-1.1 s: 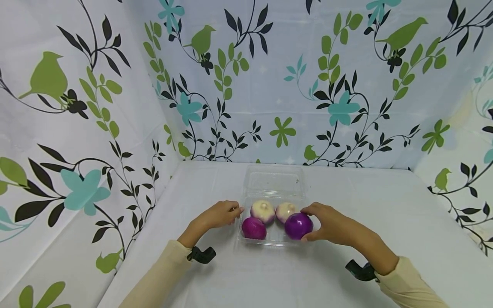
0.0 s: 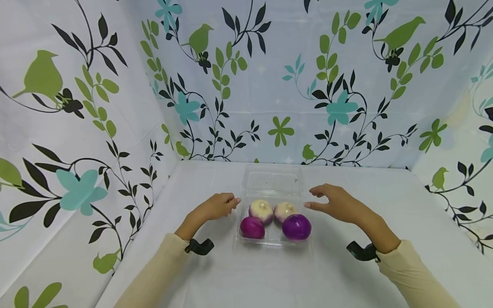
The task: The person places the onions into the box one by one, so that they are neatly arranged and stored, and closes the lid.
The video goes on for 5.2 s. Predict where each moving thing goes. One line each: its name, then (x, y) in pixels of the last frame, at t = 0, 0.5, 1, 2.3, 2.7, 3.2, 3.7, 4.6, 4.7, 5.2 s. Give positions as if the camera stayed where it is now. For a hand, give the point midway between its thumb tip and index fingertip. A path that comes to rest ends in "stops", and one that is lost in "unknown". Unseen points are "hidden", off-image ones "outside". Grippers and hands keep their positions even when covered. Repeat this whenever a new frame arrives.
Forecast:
clear plastic hinged box lid: (273, 181) (273, 181) (272, 180) (272, 167) (272, 174) (274, 197) (273, 208) (272, 213) stops
left hand: (233, 204) (231, 181) (238, 176) (233, 166) (230, 176) (230, 213) (228, 229) (231, 236) stops
right hand: (303, 199) (306, 179) (299, 176) (311, 163) (311, 176) (313, 209) (310, 228) (306, 241) stops

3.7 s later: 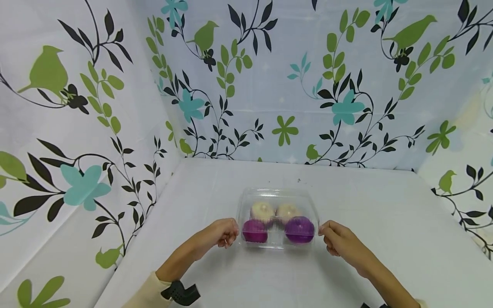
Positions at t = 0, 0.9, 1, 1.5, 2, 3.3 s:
right hand: (315, 232) (310, 245) stops

